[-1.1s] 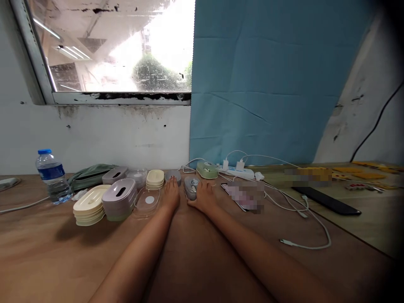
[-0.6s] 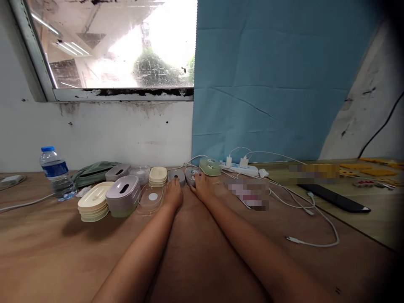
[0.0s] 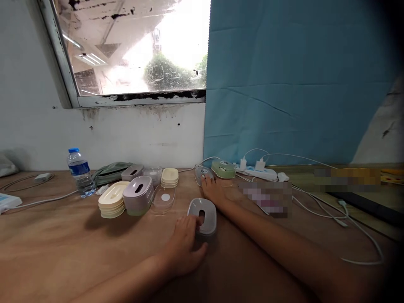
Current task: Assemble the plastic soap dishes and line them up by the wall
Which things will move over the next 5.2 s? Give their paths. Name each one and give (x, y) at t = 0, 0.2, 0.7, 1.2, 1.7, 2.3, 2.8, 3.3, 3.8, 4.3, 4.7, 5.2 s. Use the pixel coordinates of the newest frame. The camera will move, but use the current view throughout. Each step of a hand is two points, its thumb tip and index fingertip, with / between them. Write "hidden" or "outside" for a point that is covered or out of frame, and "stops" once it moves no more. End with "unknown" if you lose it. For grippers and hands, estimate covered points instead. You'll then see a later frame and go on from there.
gray slotted soap dish insert: (202, 216) (209, 233) (203, 242) (205, 231) (210, 224) (212, 216) (209, 230) (209, 237) (208, 233) stops
cream soap dish base: (170, 174) (170, 174) (170, 174) (169, 175) (175, 169) (211, 246) (207, 250) (208, 256) (206, 251) (206, 252) (207, 247) (205, 245)
clear soap dish lid with round sticker: (165, 199) (165, 199) (165, 199) (165, 199) (165, 199) (165, 199) (165, 199) (165, 199) (166, 198) (165, 200) (165, 198) (174, 197)
left hand: (203, 246)/(202, 230) (194, 253)/(196, 237) (164, 209)/(171, 198) (175, 185)/(178, 177) (178, 179)/(180, 172) (187, 252)/(191, 241) (164, 213)/(171, 204) (166, 208)/(171, 198) (167, 208)/(171, 203) (166, 209)/(170, 204) (166, 209)/(170, 204) (169, 199)/(166, 195)
right hand: (206, 185)/(201, 179) (213, 200)/(208, 195) (224, 266)/(208, 244) (220, 254)/(214, 238) (224, 248)/(218, 230) (217, 234)/(216, 221) (217, 255)/(218, 237) (223, 271)/(214, 237) (219, 261)/(203, 231) (218, 260)/(202, 236) (222, 266)/(203, 242) (216, 260)/(202, 236)

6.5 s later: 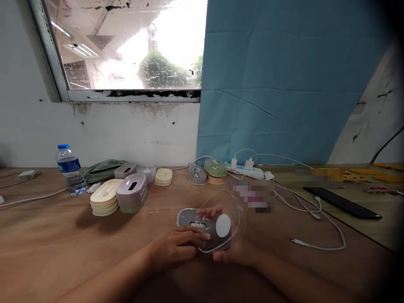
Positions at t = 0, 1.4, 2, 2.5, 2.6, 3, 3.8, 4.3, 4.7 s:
gray slotted soap dish insert: (198, 226) (199, 228) (200, 229) (199, 224) (199, 203) (196, 168) stops
cream soap dish base: (198, 230) (199, 238) (200, 240) (198, 235) (198, 212) hidden hidden hidden hidden
clear soap dish lid with round sticker: (222, 225) (200, 220) (201, 221) (199, 216) (200, 198) (196, 165) stops
left hand: (196, 251)/(198, 263) (188, 236)/(185, 209) (187, 236)/(184, 210) (180, 216)/(176, 201) (172, 204)/(168, 197) (170, 208)/(167, 200) (171, 210)/(169, 202) stops
right hand: (218, 260)/(213, 216) (215, 248)/(207, 207) (220, 254)/(209, 211) (214, 247)/(204, 215) (206, 221)/(204, 198) (193, 174)/(199, 163) (193, 169)/(200, 162) stops

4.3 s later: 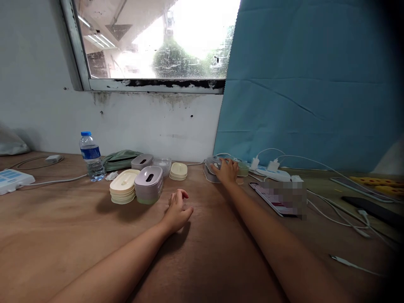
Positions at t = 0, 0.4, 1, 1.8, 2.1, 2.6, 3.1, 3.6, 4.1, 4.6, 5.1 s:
cream soap dish base: (179, 168) (179, 168) (179, 168) (179, 168) (180, 169) (184, 167) (217, 220) (214, 218) (215, 218) (222, 202) (225, 199)
gray slotted soap dish insert: (149, 177) (149, 177) (149, 177) (149, 177) (149, 177) (149, 177) (149, 177) (149, 177) (152, 176) (154, 171) (203, 213)
left hand: (189, 207)/(188, 199) (189, 207)/(188, 199) (190, 209)/(189, 201) (188, 199)/(192, 192) (182, 179)/(186, 172) (188, 180)/(192, 179) (204, 231)/(210, 239) (170, 192)/(173, 190) (156, 184)/(153, 180) (161, 186)/(158, 180) (197, 231)/(201, 228)
right hand: (213, 164)/(220, 159) (213, 164)/(220, 159) (216, 171)/(218, 160) (208, 175)/(208, 167) (212, 206)/(209, 200) (222, 222)/(216, 212) (227, 234)/(217, 214) (229, 232)/(221, 216) (230, 234)/(218, 205) (230, 218)/(232, 191) (232, 216)/(235, 191)

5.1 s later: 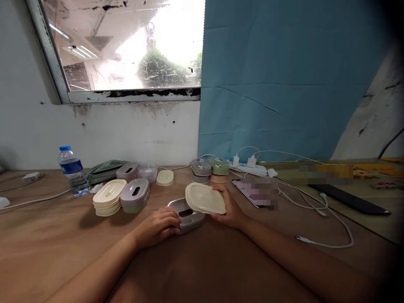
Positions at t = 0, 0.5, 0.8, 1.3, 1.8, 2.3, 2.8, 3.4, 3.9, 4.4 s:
cream soap dish base: (205, 199) (204, 199) (206, 195) (195, 223) (196, 236) (194, 237) stops
gray slotted soap dish insert: (186, 215) (192, 220) (185, 210) (174, 194) (193, 215) (193, 223) stops
clear soap dish lid with round sticker: (148, 169) (148, 169) (148, 169) (148, 169) (148, 169) (148, 169) (148, 169) (150, 170) (151, 165) (190, 189)
left hand: (178, 232)/(182, 229) (180, 236)/(180, 208) (177, 225)/(172, 198) (170, 205)/(159, 194) (184, 228)/(175, 205) (185, 246)/(180, 215) (177, 220)/(177, 205) (142, 173)/(149, 168) (149, 168)/(154, 160) (166, 195)/(160, 186)
right hand: (212, 213)/(213, 190) (210, 212)/(212, 190) (210, 205)/(215, 188) (208, 239)/(200, 207) (212, 228)/(205, 191) (211, 246)/(196, 206) (210, 245)/(197, 201) (211, 247)/(197, 203) (210, 247)/(198, 202) (207, 218)/(206, 185)

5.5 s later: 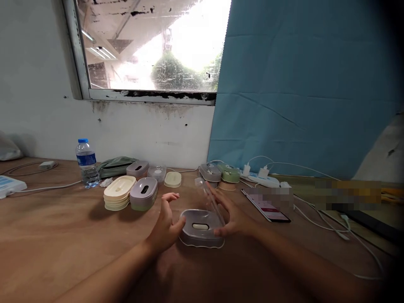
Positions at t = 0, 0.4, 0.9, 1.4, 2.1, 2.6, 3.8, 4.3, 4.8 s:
cream soap dish base: (201, 240) (201, 241) (201, 240) (199, 232) hidden hidden hidden hidden hidden
gray slotted soap dish insert: (201, 227) (201, 227) (201, 228) (200, 221) (192, 192) (191, 180) stops
clear soap dish lid with round sticker: (210, 202) (203, 217) (204, 220) (201, 213) (193, 187) (191, 176) stops
cream soap dish base: (173, 178) (173, 178) (173, 178) (173, 178) (173, 179) (174, 189) (197, 220) (197, 234) (198, 244)
gray slotted soap dish insert: (144, 189) (144, 189) (144, 189) (144, 189) (144, 189) (144, 189) (146, 186) (148, 186) (198, 216)
left hand: (183, 217)/(178, 202) (175, 214)/(171, 205) (186, 213)/(173, 206) (179, 203)/(175, 198) (172, 190)/(174, 181) (176, 201)/(177, 194) (161, 195)/(161, 189) (153, 190)/(152, 186) (187, 226)/(186, 220)
right hand: (213, 235)/(206, 186) (218, 246)/(202, 207) (222, 250)/(202, 210) (211, 245)/(202, 206) (193, 201)/(197, 192) (188, 186)/(188, 178) (211, 241)/(202, 211) (216, 254)/(203, 215) (218, 246)/(212, 200)

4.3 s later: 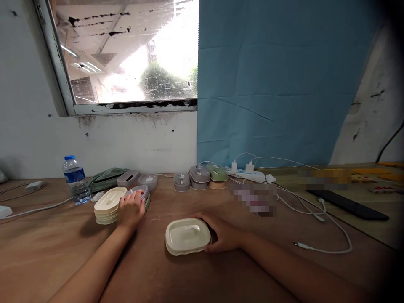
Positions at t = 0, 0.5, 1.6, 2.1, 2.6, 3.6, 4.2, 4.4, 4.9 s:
cream soap dish base: (187, 236) (187, 245) hidden (186, 234) (186, 246) (189, 249) stops
gray slotted soap dish insert: (139, 194) (186, 217) (185, 229) (185, 232) (187, 233) stops
clear soap dish lid with round sticker: (148, 178) (148, 178) (148, 178) (148, 178) (147, 176) (148, 178) (144, 171) (152, 162) (183, 204)
left hand: (143, 199)/(143, 195) (175, 229)/(174, 223) (173, 236)/(180, 235) (172, 248)/(181, 234) (152, 189)/(159, 183) (153, 182)/(153, 179) (148, 169)/(143, 167) (138, 166)/(134, 165) (159, 211)/(153, 210)
right hand: (206, 252)/(192, 216) (207, 243)/(199, 200) (194, 249)/(184, 223) (198, 257)/(187, 217) (204, 260)/(189, 217) (208, 262)/(192, 220) (210, 266)/(194, 217) (205, 243)/(197, 209) (199, 231)/(186, 218)

